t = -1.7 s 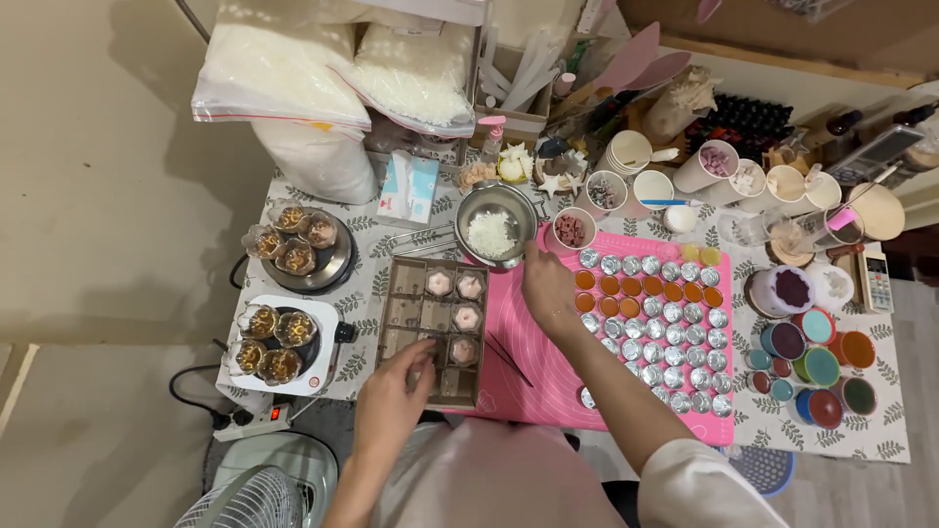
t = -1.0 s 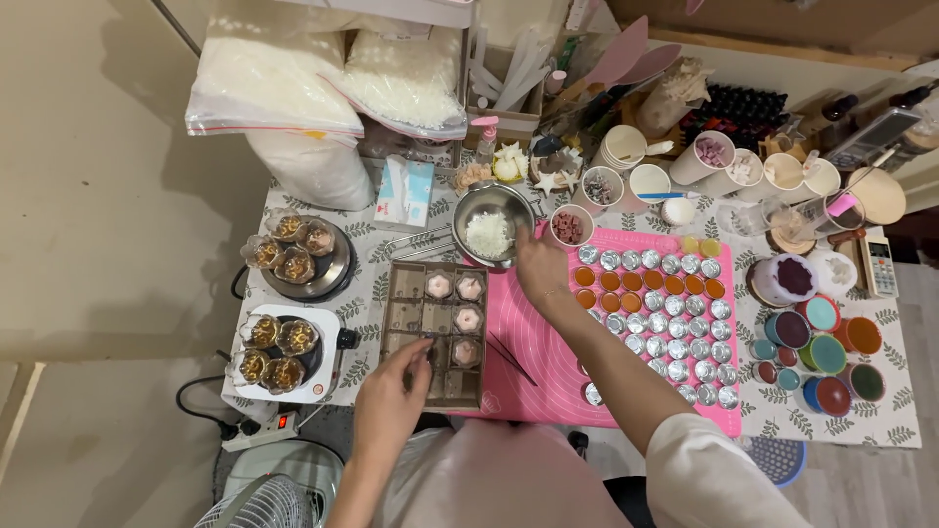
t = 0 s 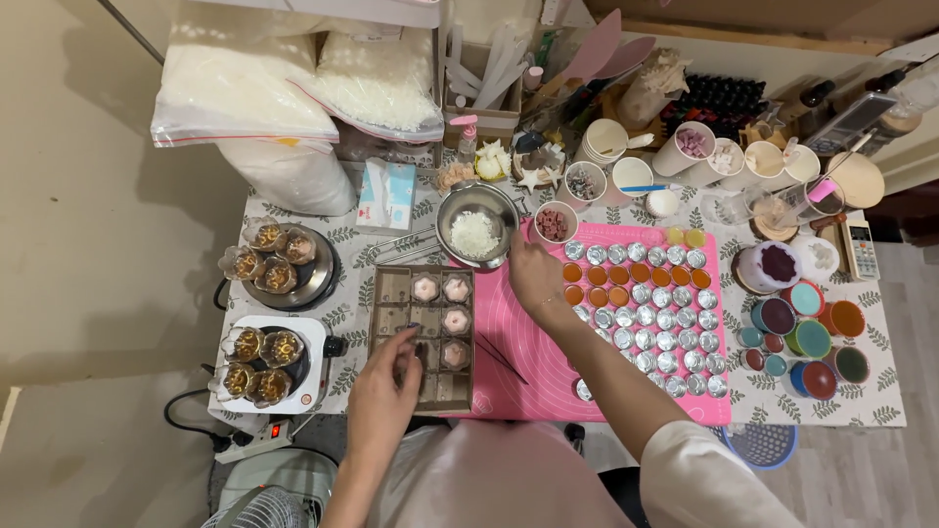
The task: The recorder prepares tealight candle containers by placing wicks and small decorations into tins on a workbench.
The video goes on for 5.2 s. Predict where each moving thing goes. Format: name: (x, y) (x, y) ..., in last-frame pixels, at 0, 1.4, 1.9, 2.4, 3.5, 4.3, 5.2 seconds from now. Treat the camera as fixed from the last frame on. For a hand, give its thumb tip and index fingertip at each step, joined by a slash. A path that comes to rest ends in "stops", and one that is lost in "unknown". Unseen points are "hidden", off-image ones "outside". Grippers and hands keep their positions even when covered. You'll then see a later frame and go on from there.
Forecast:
small metal spoon: (502, 232) (499, 245) (522, 233) (512, 269) (518, 236) hidden hidden
left hand: (413, 359)/(409, 330) (384, 351)/(384, 335) (385, 358)/(396, 353) (396, 370)/(394, 346) (397, 368)/(397, 345) (457, 313)/(447, 286) (478, 320)/(462, 291)
right hand: (521, 257)/(519, 243) (522, 269)/(528, 266) (527, 240)/(535, 242) (519, 243)/(517, 255) (538, 257)/(547, 257) (836, 238)/(825, 242) (748, 214)/(742, 221)

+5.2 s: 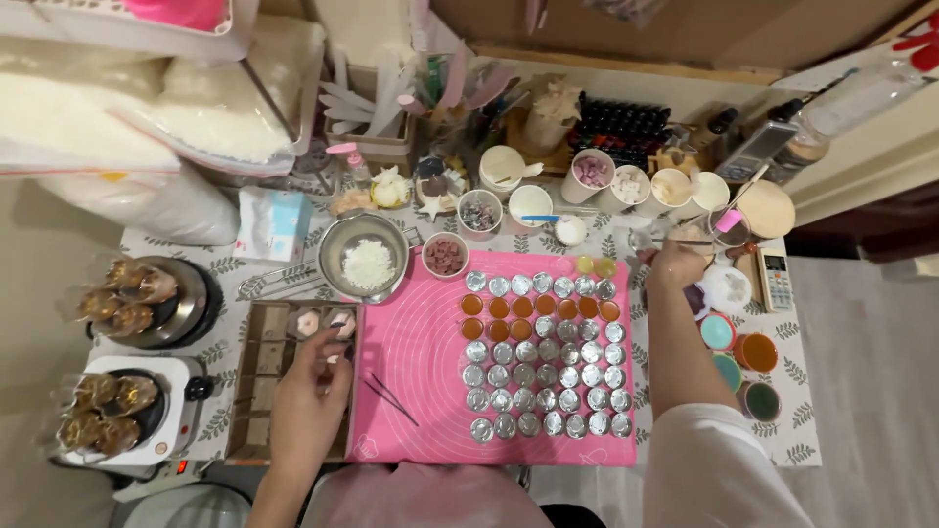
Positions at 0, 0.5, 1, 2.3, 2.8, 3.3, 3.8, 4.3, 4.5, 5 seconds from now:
black tweezers: (390, 397) (390, 397) (390, 397) (380, 362) (207, 323) (190, 349) (174, 360) (176, 370) stops
small clear dish: (640, 239) (471, 332) (411, 306) (402, 304) stops
left hand: (345, 363)/(331, 331) (322, 370)/(316, 338) (273, 389)/(268, 357) (212, 408)/(229, 392) (56, 468)/(37, 445) (13, 489)/outside (29, 475)/(69, 454) (31, 460)/(58, 441) (25, 463)/(53, 443) (34, 465)/(61, 445)
right hand: (667, 238)/(662, 245) (494, 328)/(486, 325) (439, 299)/(440, 288) (392, 384)/(390, 374) (227, 330)/(233, 322) (214, 347)/(219, 336) (191, 365)/(205, 353) (187, 377)/(204, 368) stops

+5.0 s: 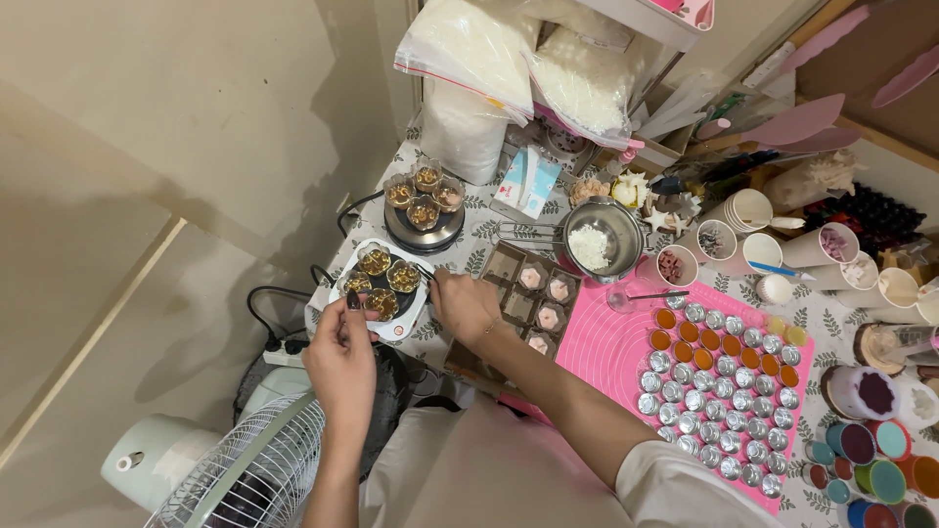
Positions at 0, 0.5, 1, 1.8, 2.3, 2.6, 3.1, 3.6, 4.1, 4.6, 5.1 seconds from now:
black tweezers: (425, 273) (425, 272) (426, 271) (428, 270) (507, 263) (628, 241) (661, 239) (665, 235) (697, 209) (796, 175) (816, 179)
steel melting pot with wire handle: (602, 239) (602, 239) (602, 239) (602, 239) (602, 239) (602, 239) (598, 246) (602, 244) (625, 226) (661, 197) (665, 195)
flower-shaped glass candle cup: (403, 276) (403, 276) (407, 276) (409, 278) (482, 259) (605, 233) (638, 235) (644, 230) (674, 195) (770, 141) (791, 143)
left hand: (356, 305)/(364, 298) (356, 307)/(361, 296) (355, 308)/(360, 297) (351, 305)/(356, 295) (390, 291)/(392, 282) (490, 292)/(486, 270) (532, 253)/(538, 235) (547, 262)/(540, 246) (556, 255)/(541, 241) (571, 242)/(552, 223) (574, 239)/(557, 218)
right hand: (433, 285)/(441, 284) (435, 285)/(442, 286) (433, 284)/(440, 287) (440, 286)/(445, 289) (513, 272)/(515, 276) (627, 256)/(628, 261) (645, 264)/(651, 267) (649, 264)/(655, 265) (678, 248)/(688, 232) (770, 210)/(783, 190) (786, 214)/(799, 197)

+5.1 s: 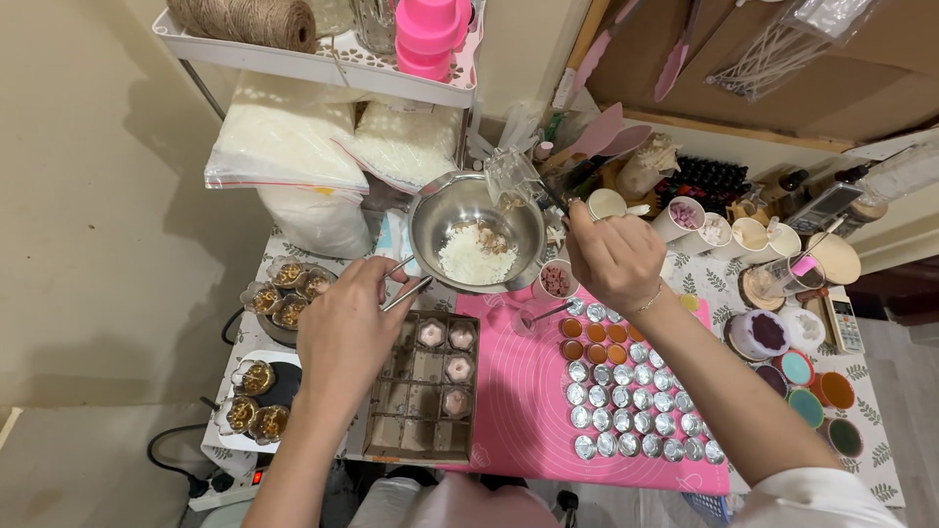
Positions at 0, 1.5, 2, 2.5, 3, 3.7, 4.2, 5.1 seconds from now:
black tweezers: (553, 197) (513, 259) (501, 267) (447, 350) (444, 355) (498, 279) (480, 281) (484, 276)
steel melting pot with wire handle: (475, 232) (473, 278) (466, 272) (456, 273) (465, 278) stops
flower-shaped glass candle cup: (511, 179) (485, 263) (476, 268) (420, 353) (420, 364) stops
left hand: (412, 294)/(393, 279) (431, 323)/(419, 308) (421, 313)/(415, 286) (393, 305)/(388, 274) (354, 348)/(341, 315) (372, 359)/(358, 322) stops
right hand: (576, 219)/(573, 205) (525, 272)/(523, 268) (510, 278)/(510, 276) (453, 358)/(459, 359) (447, 366)/(455, 369) (510, 283)/(508, 280) (497, 282)/(489, 275) (498, 279)/(496, 275)

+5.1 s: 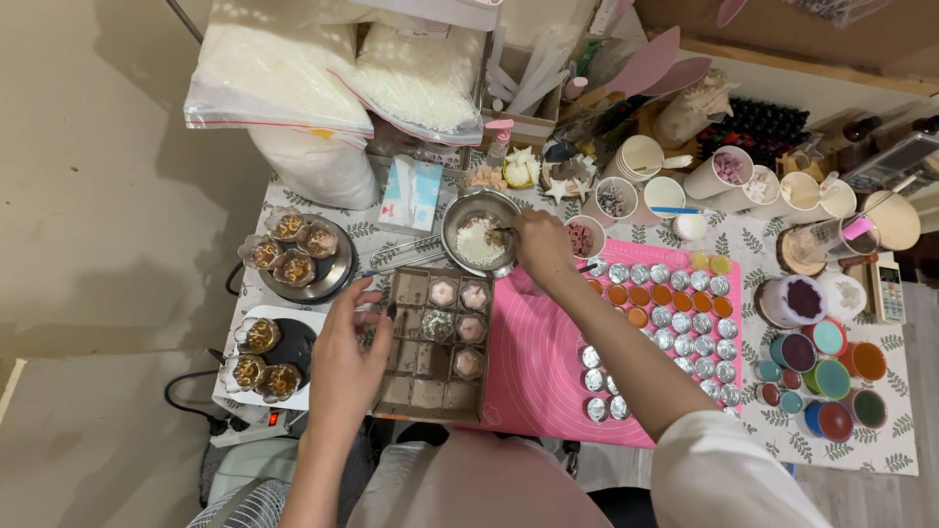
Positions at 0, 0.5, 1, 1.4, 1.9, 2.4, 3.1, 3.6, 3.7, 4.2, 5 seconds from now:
black tweezers: (503, 229) (548, 247) (637, 216) (628, 208) (444, 285) (299, 313) (289, 316) (322, 321) (327, 311) (621, 197) (654, 217)
left hand: (385, 320)/(364, 278) (411, 306)/(393, 266) (423, 298)/(407, 258) (404, 299)/(381, 259) (256, 368)/(221, 345) (175, 421)/(132, 411) (169, 419)/(123, 408) (179, 404)/(131, 391) (185, 398)/(137, 384) (335, 314)/(300, 283) (622, 228)/(614, 173)
right hand: (518, 233)/(516, 228) (541, 246)/(539, 239) (643, 223)/(647, 221) (633, 226)/(631, 222) (460, 296)/(457, 302) (313, 320)/(320, 307) (300, 317)/(310, 312) (316, 325)/(322, 320) (320, 317)/(327, 316) (628, 210)/(632, 211) (658, 235)/(653, 238)

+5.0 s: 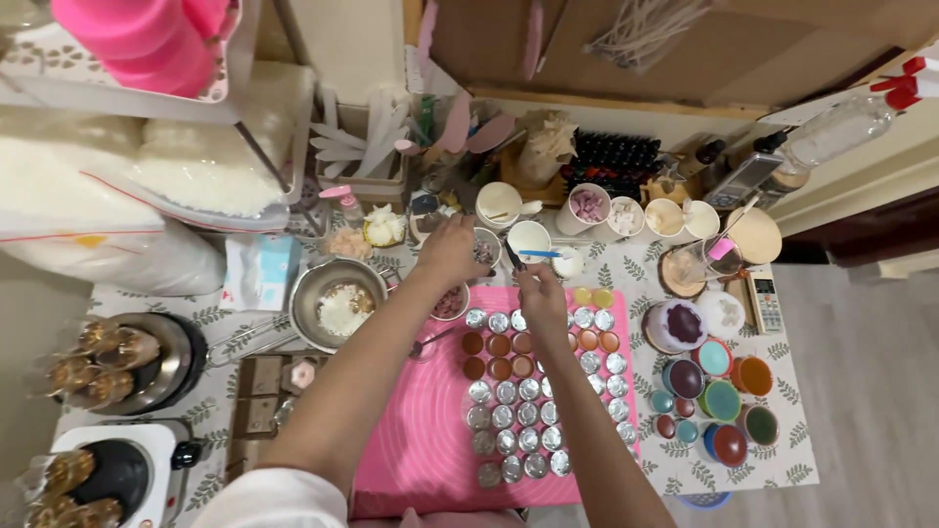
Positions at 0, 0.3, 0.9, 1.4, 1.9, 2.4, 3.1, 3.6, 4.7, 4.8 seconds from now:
black tweezers: (514, 258) (536, 277) (329, 367) (94, 469) (98, 463) (80, 461) (112, 461) outside (131, 473) (128, 473)
paper cup of metal wick tabs: (481, 248) (481, 240) outside outside outside outside outside outside outside outside
left hand: (484, 274)/(469, 218) (481, 270)/(466, 215) outside outside outside outside outside outside outside outside
right hand: (519, 276)/(517, 279) (547, 284)/(528, 285) (304, 363)/(299, 336) (80, 480)/(102, 465) (96, 458)/(135, 454) (81, 459)/(103, 451) (109, 459)/(127, 450) (32, 523)/(55, 510) (134, 468)/(169, 462) (131, 466)/(159, 462)

